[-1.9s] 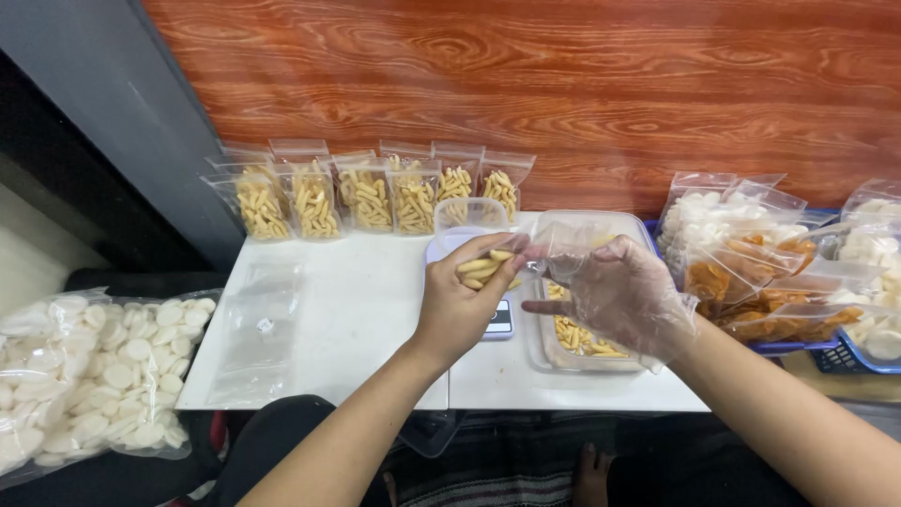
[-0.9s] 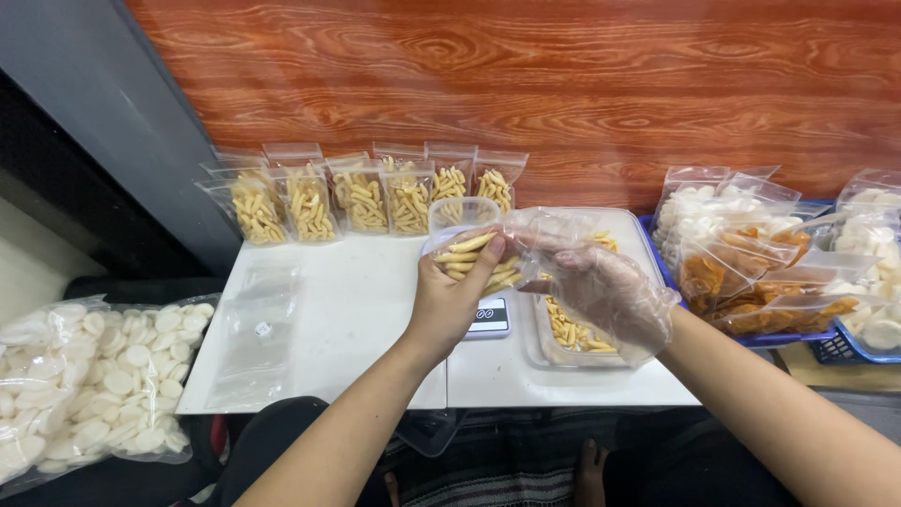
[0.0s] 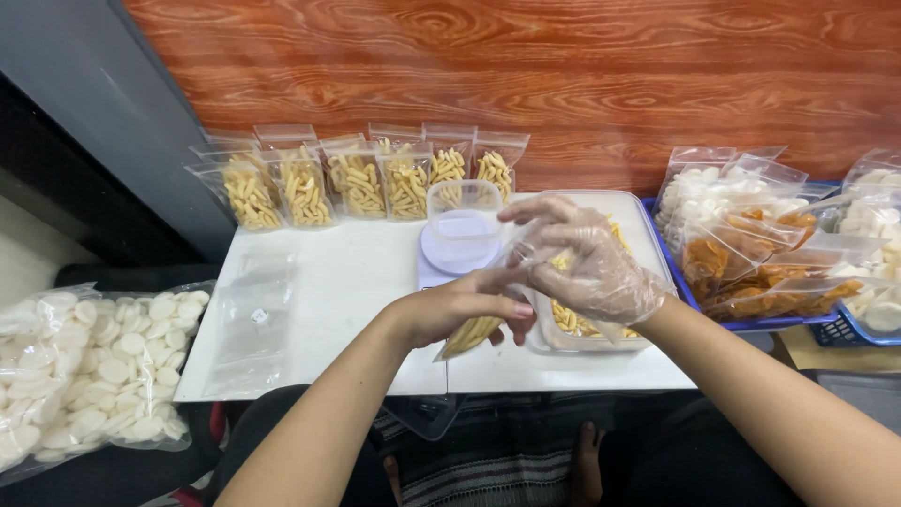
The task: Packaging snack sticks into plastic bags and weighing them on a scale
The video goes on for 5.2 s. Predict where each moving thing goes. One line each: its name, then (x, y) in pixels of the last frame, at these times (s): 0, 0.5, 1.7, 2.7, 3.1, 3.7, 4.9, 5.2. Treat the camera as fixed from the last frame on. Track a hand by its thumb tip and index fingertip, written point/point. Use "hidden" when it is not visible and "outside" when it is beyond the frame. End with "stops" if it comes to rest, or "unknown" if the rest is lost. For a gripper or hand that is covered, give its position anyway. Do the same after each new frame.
clear zip bag partly filled with snack sticks: (486, 307) (490, 305) (476, 293) (504, 285) (514, 281) (511, 284) (496, 266) (491, 264)
left hand: (526, 313)/(550, 287) (546, 287)/(534, 270) (523, 291)/(504, 247) (532, 315)/(508, 256) (548, 322)/(518, 262) (556, 315)/(523, 265) (532, 299)/(496, 239) (513, 295)/(508, 222)
right hand: (526, 268)/(506, 265) (543, 270)/(529, 288) (594, 302)/(595, 301) (554, 280)/(542, 286) (534, 277)/(534, 281) (517, 261)/(528, 263) (519, 236)/(524, 262) (502, 295)/(490, 293)

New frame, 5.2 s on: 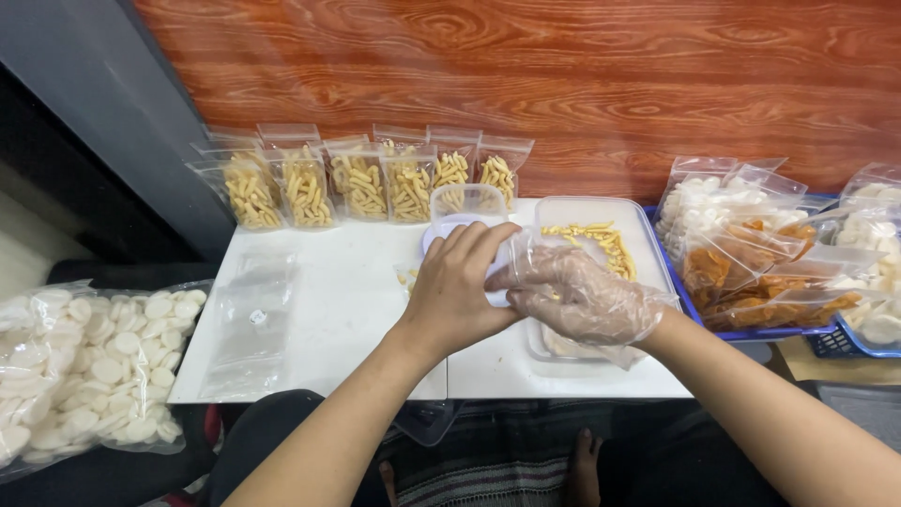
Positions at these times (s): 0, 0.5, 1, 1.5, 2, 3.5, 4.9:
clear zip bag partly filled with snack sticks: (500, 268) (489, 287) (488, 301) (497, 310) (489, 305) (484, 296) (497, 297)
left hand: (521, 300)/(518, 226) (490, 307)/(490, 294) (501, 315)/(500, 306) (493, 359)/(505, 325) (489, 312)/(508, 319) (511, 295)/(504, 313) (524, 261)/(552, 274)
right hand: (512, 299)/(499, 297) (547, 282)/(521, 289) (546, 313)/(506, 307) (527, 309)/(507, 306) (535, 286)/(512, 277) (532, 285)/(505, 266) (531, 258)/(518, 255)

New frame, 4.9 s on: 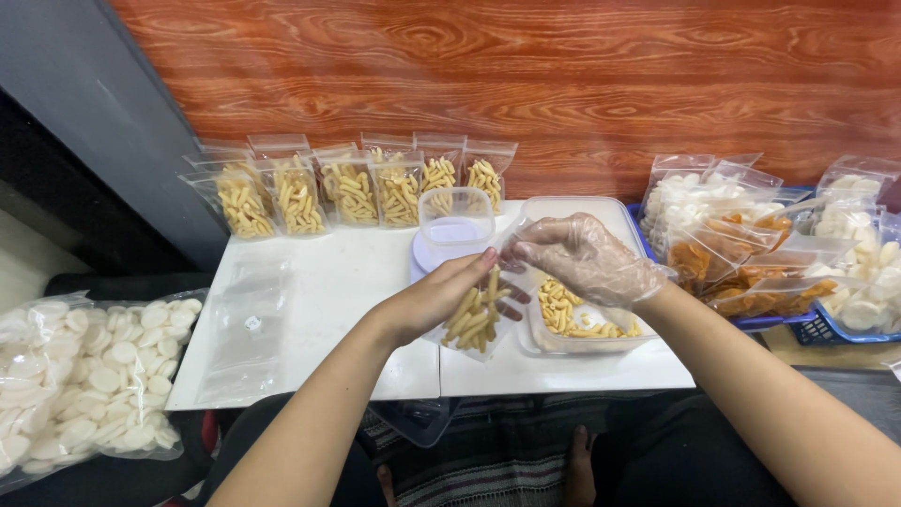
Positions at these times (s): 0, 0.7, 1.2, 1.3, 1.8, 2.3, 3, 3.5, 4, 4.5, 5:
clear zip bag partly filled with snack sticks: (481, 296) (461, 299) (441, 285) (444, 282) (446, 291) (486, 305) (467, 342) (489, 280) (461, 254) (458, 249) (466, 239)
left hand: (503, 259)/(533, 271) (508, 273)/(518, 262) (473, 226)/(466, 234) (461, 222)/(472, 216) (487, 244)/(487, 241) (547, 320)/(527, 293) (542, 294)/(545, 327) (501, 303)/(492, 261) (496, 259)/(441, 213) (500, 260)/(457, 223) (487, 276)/(458, 219)
right hand: (513, 257)/(501, 255) (544, 234)/(516, 234) (559, 311)/(553, 282) (562, 302)/(552, 283) (571, 279)/(561, 271) (520, 268)/(517, 245) (529, 318)/(501, 329) (574, 187)/(570, 182) (577, 319)/(580, 304) (592, 342)/(587, 328) (580, 338)/(566, 327)

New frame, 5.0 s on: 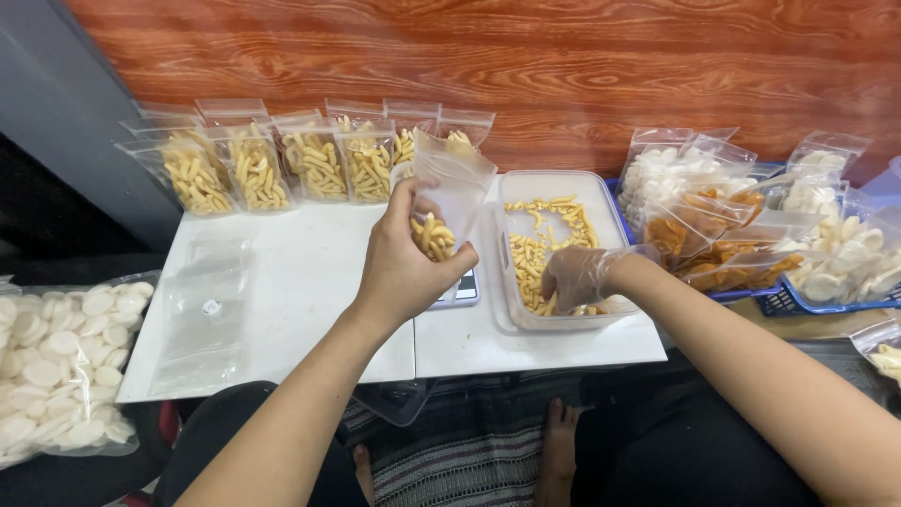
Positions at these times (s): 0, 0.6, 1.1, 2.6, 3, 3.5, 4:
clear zip bag partly filled with snack sticks: (443, 211) (463, 237) (476, 265) (471, 304) (467, 297) (455, 285) (458, 287)
pinch of yellow snack sticks: hidden hidden (549, 202) (491, 305) (473, 296) hidden hidden
left hand: (465, 251)/(435, 190) (480, 277)/(455, 221) (483, 305)/(479, 240) (497, 340)/(487, 311) (500, 328)/(492, 305) (481, 297)/(472, 283) (487, 315)/(470, 285)
right hand: (559, 314)/(545, 303) (544, 277)/(534, 274) (570, 193)/(560, 188) (527, 300)/(505, 297) (504, 292)/(496, 289) (532, 278)/(473, 262) (512, 285)/(475, 281)

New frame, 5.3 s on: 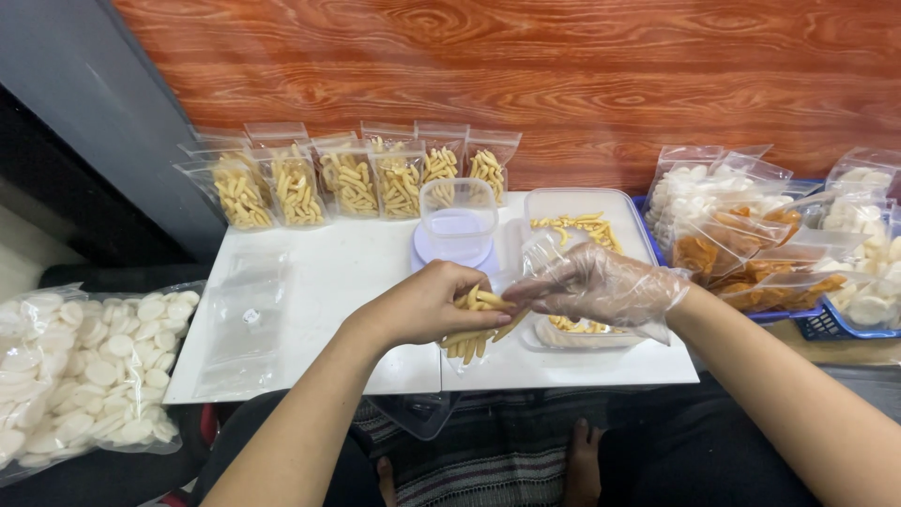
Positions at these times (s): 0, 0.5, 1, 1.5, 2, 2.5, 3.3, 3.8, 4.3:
clear zip bag partly filled with snack sticks: (493, 307) (491, 308) (480, 337) (480, 333) (487, 287) (488, 299) (485, 282) (485, 294) (480, 292)
left hand: (499, 322)/(481, 315) (487, 361)/(479, 329) (479, 375)/(473, 355) (493, 365)/(483, 353) (498, 304)/(498, 299) (493, 325)/(492, 312) (492, 305)/(489, 297) (494, 318)/(498, 307) (491, 309)/(495, 292)
right hand: (537, 307)/(504, 288) (543, 313)/(524, 295) (540, 333)/(521, 345) (534, 322)/(513, 343) (522, 281)/(519, 260) (525, 311)/(502, 303) (528, 279)/(502, 265) (528, 278)/(506, 270) (538, 276)/(514, 272)

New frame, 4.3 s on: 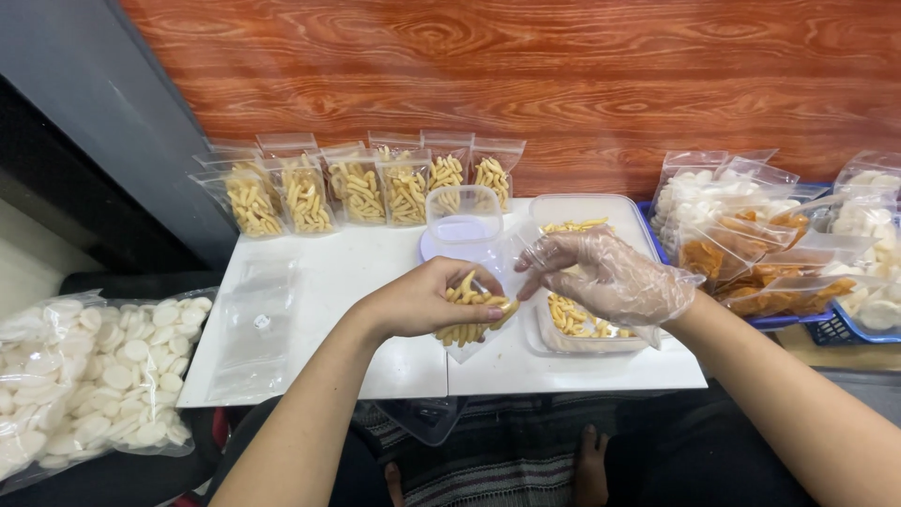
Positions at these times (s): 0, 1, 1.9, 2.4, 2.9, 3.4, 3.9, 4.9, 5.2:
clear zip bag partly filled with snack sticks: (487, 299) (495, 300) (478, 245) (487, 262) (489, 285) (486, 325) (494, 345) (492, 297) (497, 301)
pinch of yellow snack sticks: hidden hidden hidden hidden (583, 229) (559, 304) (523, 356) hidden hidden
left hand: (498, 315)/(502, 298) (502, 353)/(507, 314) (490, 283)/(483, 251) (490, 301)/(486, 273) (493, 322)/(494, 294) (489, 370)/(501, 339) (509, 384)/(502, 357) (504, 329)/(500, 312) (508, 333)/(504, 315)
right hand: (545, 283)/(521, 279) (545, 289)/(525, 294) (606, 316)/(598, 307) (596, 320)/(598, 312) (601, 230)/(588, 210) (574, 298)/(557, 294) (534, 352)/(517, 350) (540, 319)/(499, 290) (544, 314)/(516, 306)

